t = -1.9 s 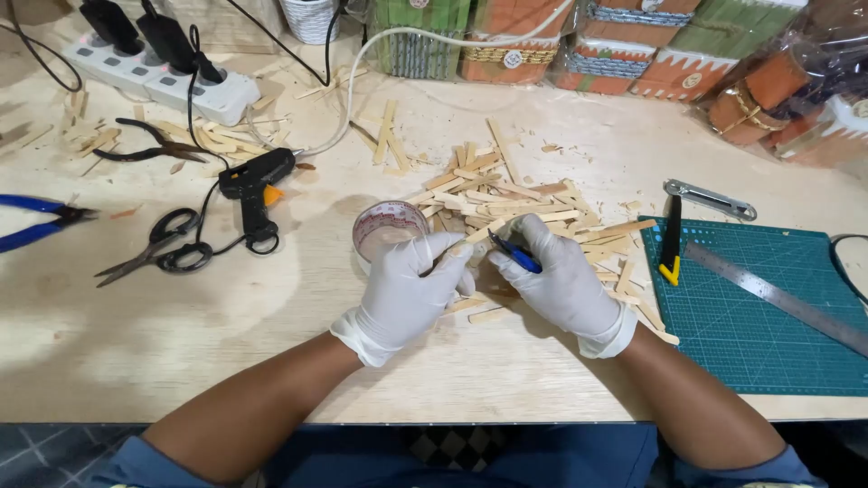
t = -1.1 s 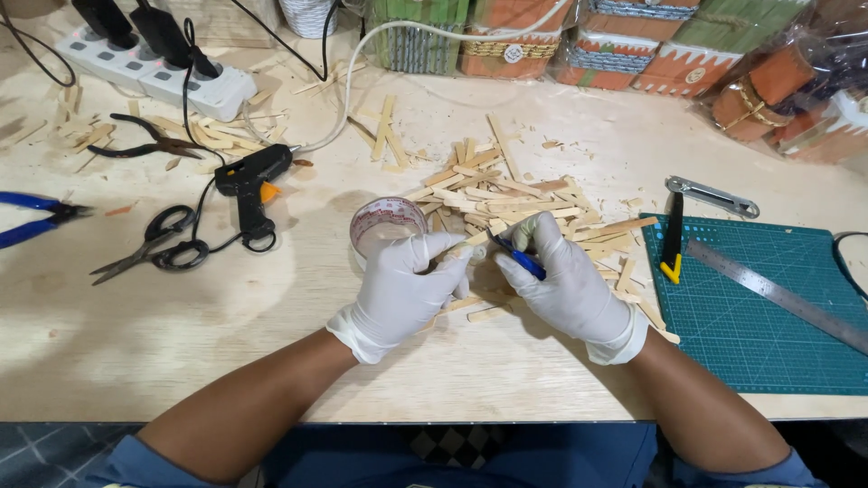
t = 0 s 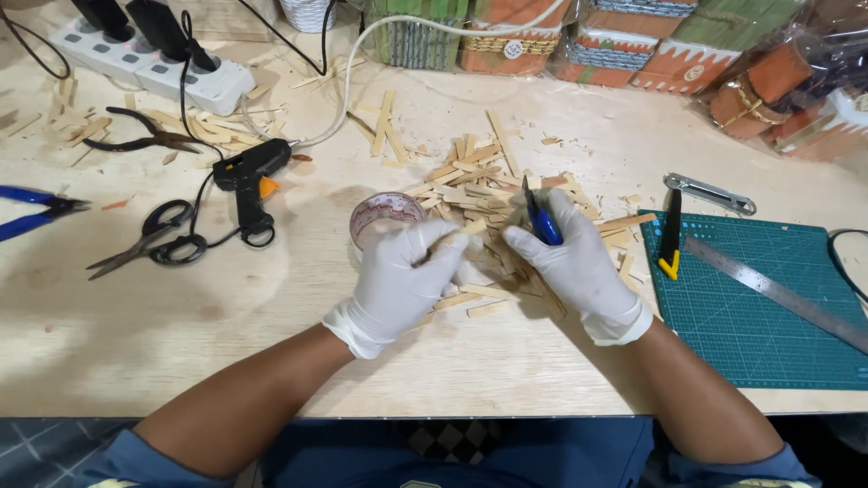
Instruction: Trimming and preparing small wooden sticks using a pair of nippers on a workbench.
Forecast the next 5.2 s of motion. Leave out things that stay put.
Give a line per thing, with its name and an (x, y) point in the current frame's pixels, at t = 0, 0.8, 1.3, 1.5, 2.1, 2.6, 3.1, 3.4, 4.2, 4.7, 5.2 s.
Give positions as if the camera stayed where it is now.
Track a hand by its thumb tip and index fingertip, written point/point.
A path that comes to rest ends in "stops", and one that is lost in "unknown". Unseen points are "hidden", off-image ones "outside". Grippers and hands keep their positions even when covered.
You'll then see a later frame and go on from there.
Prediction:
blue-handled nippers: (538, 217) (548, 208) (535, 260) (522, 249) (512, 326) (556, 320) (582, 205) (638, 204) (557, 263) (584, 221) (603, 236)
short wooden stick: (468, 232) (458, 205) (499, 266) (485, 260) hidden hidden hidden hidden (473, 291) (473, 291) hidden
pile of wooden sticks: (509, 211) (509, 211) (509, 211) (509, 211) (509, 211) (509, 211) (545, 185) (537, 164) (524, 164) stops
left hand: (464, 237)/(470, 230) (447, 218)/(449, 204) (482, 266)/(488, 258) (488, 266)/(488, 249) (437, 428)/(425, 338) (491, 393)/(496, 299) (548, 262)/(519, 192) (552, 228)/(523, 163) (446, 236)/(472, 215) (464, 266)/(492, 255) (462, 291)/(482, 279)
right hand: (488, 234)/(509, 205) (537, 218)/(541, 164) (499, 280)/(502, 252) (496, 262)/(504, 247) (494, 335)/(494, 309) (533, 325)/(547, 301) (566, 213)/(572, 197) (615, 206)/(626, 192) (542, 254)/(546, 246) (569, 230)/(584, 213) (571, 252)/(575, 245)

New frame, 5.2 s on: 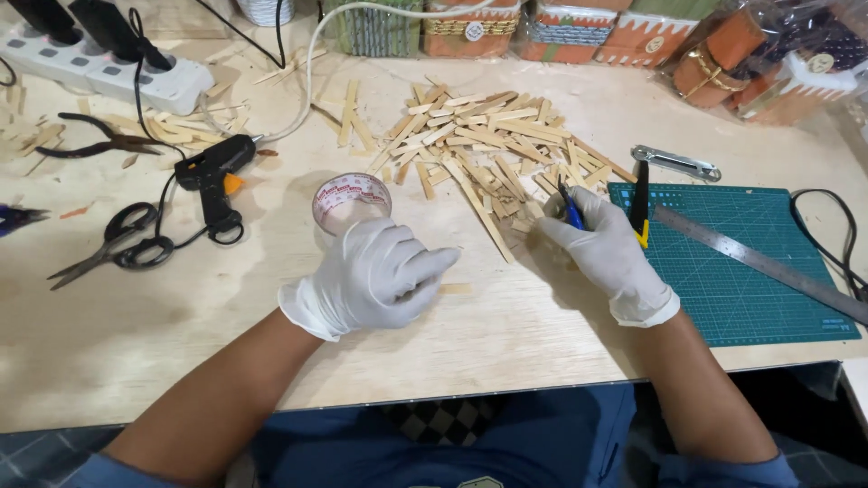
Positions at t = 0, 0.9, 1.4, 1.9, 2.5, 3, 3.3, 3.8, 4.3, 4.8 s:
blue-handled nippers: (570, 207) (574, 214) (614, 184) (532, 242) (555, 221) (606, 210) (613, 215) (581, 221) (576, 225) (518, 249)
short wooden stick: hidden hidden (414, 275) (447, 273) (452, 262) (457, 252) (459, 240) hidden hidden hidden
long wooden stick: hidden hidden hidden hidden hidden hidden (530, 213) (499, 235) (501, 243) (471, 190)
short flat wooden piece: (454, 287) (454, 287) (454, 287) (443, 257) (450, 252) hidden hidden hidden hidden hidden
left hand: (431, 268)/(449, 255) (414, 285)/(406, 271) (411, 284)/(398, 279) (445, 281)/(428, 262) (457, 283)/(432, 245) (444, 261)/(440, 253) (446, 257)/(445, 240) (449, 248)/(466, 240) (460, 263)/(467, 251) (448, 244)/(452, 236)
right hand: (539, 226)/(543, 218) (542, 228)/(551, 206) (582, 189)/(598, 168) (508, 253)/(518, 231) (533, 226)/(545, 211) (583, 194)/(586, 178) (572, 201)/(570, 193) (536, 218)/(541, 211) (536, 225)/(535, 211) (449, 268)/(483, 244)

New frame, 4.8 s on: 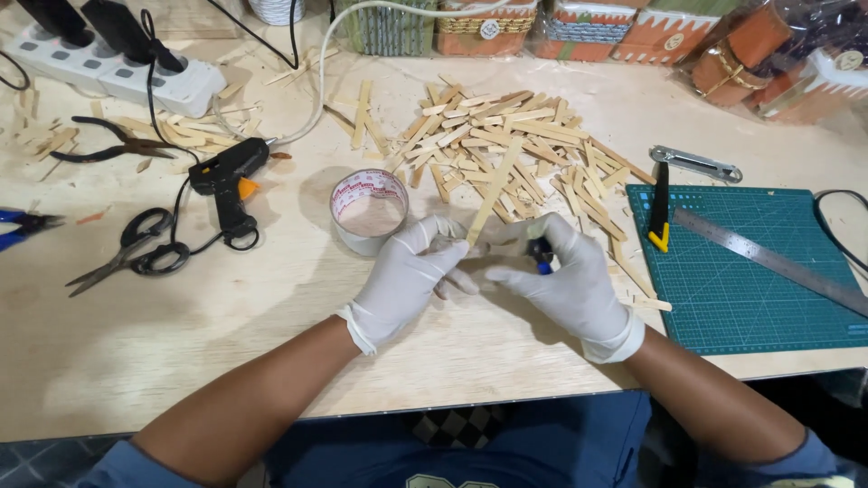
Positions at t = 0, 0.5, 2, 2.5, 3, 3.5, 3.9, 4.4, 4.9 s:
blue-handled nippers: (541, 255) (519, 260) (565, 193) (543, 211) (543, 213) (543, 213) (520, 236) (494, 251) (501, 260)
short wooden stick: hidden (467, 234) (451, 221) (471, 244) hidden hidden hidden hidden hidden
long wooden stick: (492, 194) (516, 224) (487, 194) (486, 232) (488, 236) (487, 230) (479, 211) (471, 196) (472, 197)
left hand: (469, 249)/(472, 240) (474, 246)/(476, 236) (460, 238)/(467, 234) (473, 254)/(482, 244) (476, 262)/(487, 260) (467, 260)/(473, 277) (447, 241)/(447, 257) (440, 235)/(450, 252) (442, 223)/(443, 238)
right hand: (471, 273)/(506, 249) (472, 252)/(489, 250) (511, 190)/(518, 171) (488, 209)/(503, 221) (480, 217)/(497, 224) (489, 210)/(500, 216) (496, 245)/(497, 204) (481, 268)/(489, 229) (513, 285)/(520, 237)

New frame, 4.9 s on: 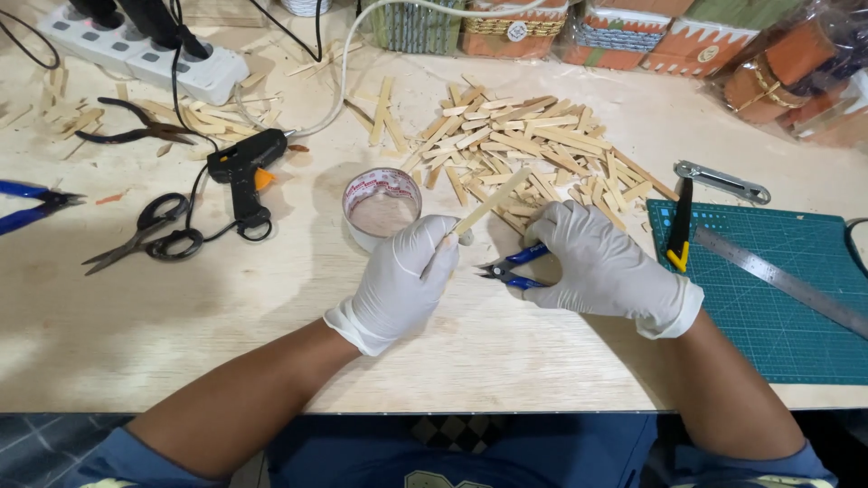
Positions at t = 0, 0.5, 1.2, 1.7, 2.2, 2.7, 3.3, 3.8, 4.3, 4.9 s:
blue-handled nippers: (513, 268) (552, 203) (531, 233) (520, 240) (517, 239) (517, 245) (537, 250) (541, 225) (533, 226) (496, 242)
long wooden stick: (488, 205) (489, 204) (489, 198) (494, 205) (495, 207) (499, 215) (513, 228) (505, 223) (495, 214) (503, 202)
left hand: (456, 229)/(455, 243) (454, 233)/(454, 245) (449, 232)/(452, 234) (453, 237)/(458, 245) (452, 237)/(460, 245) (459, 244)/(470, 237) (450, 249)/(463, 226) (463, 227)/(467, 210) (461, 227)/(469, 204) (446, 224)/(460, 199)
right hand: (523, 294)/(533, 247) (554, 223)/(544, 188) (521, 247)/(513, 220) (509, 254)/(506, 221) (508, 257)/(508, 221) (510, 259)/(506, 235) (517, 266)/(521, 213) (487, 245)/(492, 238) (492, 239)/(491, 237) (499, 254)/(490, 256)

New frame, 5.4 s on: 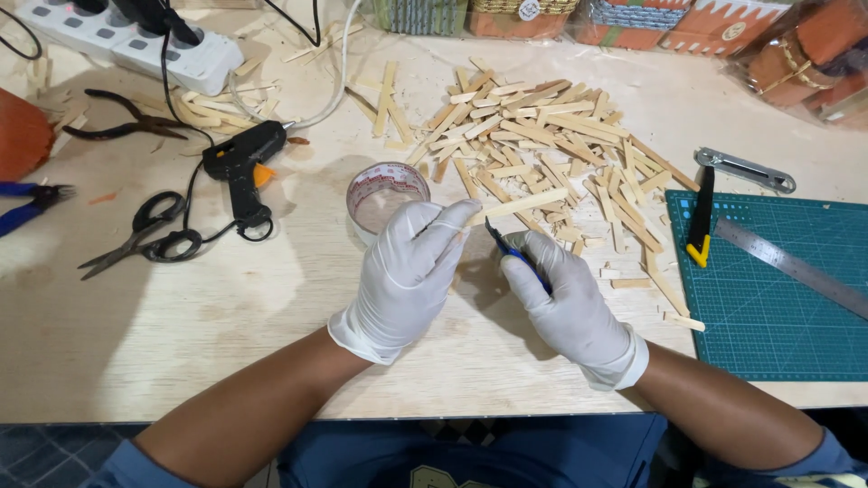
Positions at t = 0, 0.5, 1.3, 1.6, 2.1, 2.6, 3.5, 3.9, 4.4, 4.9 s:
blue-handled nippers: (514, 253) (517, 255) (517, 253) (521, 253) (513, 250) (611, 187) (644, 169) (602, 201) (544, 244) (525, 254)
long wooden stick: (518, 205) (521, 207) (526, 210) (529, 207) (493, 183) (526, 223) (532, 212) (520, 243) (496, 196) (501, 201)
left hand: (455, 227)/(470, 201) (461, 232)/(479, 205) (465, 237)/(480, 214) (467, 241)/(481, 221) (439, 208)/(452, 186) (478, 244)/(486, 228) (472, 258)/(470, 236) (495, 255)/(495, 255) (449, 225)/(458, 223) (458, 232)/(461, 244)
right hand: (507, 261)/(504, 259) (502, 259)/(505, 267) (503, 255)/(513, 255) (504, 254)/(515, 254) (491, 255)/(496, 223) (549, 207)/(561, 188) (580, 183)/(592, 168) (543, 216)/(554, 195) (530, 253)/(530, 241) (514, 260)/(504, 233)

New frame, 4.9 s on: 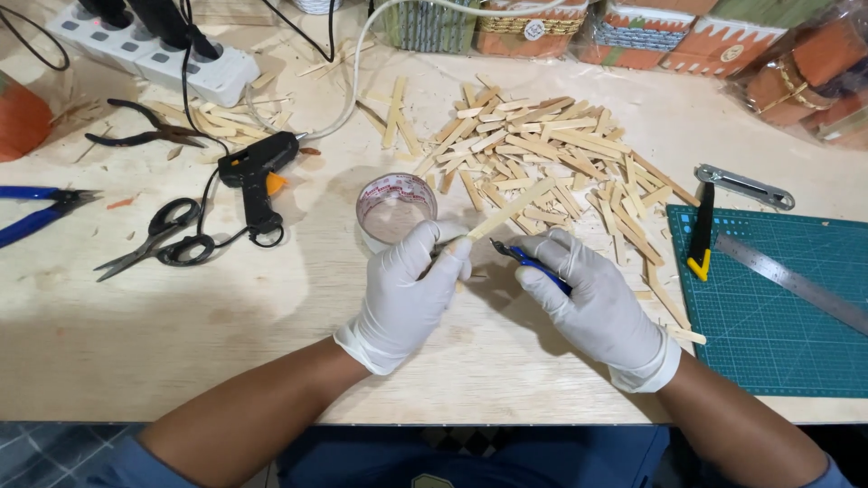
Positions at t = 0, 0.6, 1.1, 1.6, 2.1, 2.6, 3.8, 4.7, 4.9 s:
long wooden stick: (507, 213) (514, 220) (514, 223) (518, 228) (521, 242) (521, 239) (511, 227) (517, 238) (516, 237)
left hand: (465, 242)/(468, 254) (469, 247)/(479, 245) (470, 248)/(478, 244) (474, 253)/(480, 248) (481, 257)/(485, 257) (482, 261)/(480, 270) (479, 252)/(482, 258) (474, 260)/(482, 241) (476, 261)/(483, 241)
right hand: (520, 270)/(510, 244) (517, 271)/(510, 247) (510, 276)/(511, 244) (505, 279)/(516, 257) (501, 282)/(518, 267) (502, 285)/(523, 276) (504, 275)/(533, 263) (506, 281)/(523, 271) (507, 281)/(526, 273)

